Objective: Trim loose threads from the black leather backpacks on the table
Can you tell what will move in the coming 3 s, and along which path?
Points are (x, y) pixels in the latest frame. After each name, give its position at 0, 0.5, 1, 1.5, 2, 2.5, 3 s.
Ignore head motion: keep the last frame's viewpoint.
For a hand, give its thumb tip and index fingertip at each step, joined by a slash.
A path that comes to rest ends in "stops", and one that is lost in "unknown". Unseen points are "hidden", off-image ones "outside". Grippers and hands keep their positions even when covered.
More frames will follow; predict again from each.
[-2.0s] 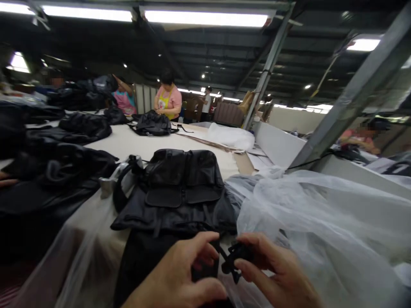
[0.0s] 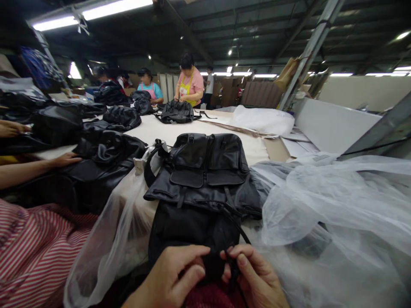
small black plastic buckle: (231, 264) (227, 269) (209, 213) (186, 230) (182, 246) (177, 267) (178, 293)
left hand: (201, 269)/(211, 252) outside (177, 231)/(181, 254) (182, 239)/(187, 259) (175, 256)/(184, 240) (175, 278)/(174, 279) unknown
right hand: (239, 254)/(232, 256) (231, 261)/(226, 275) (213, 200)/(210, 211) (185, 223)/(188, 233) (181, 246)/(188, 246) (187, 269)/(184, 269) (187, 289)/(183, 285)

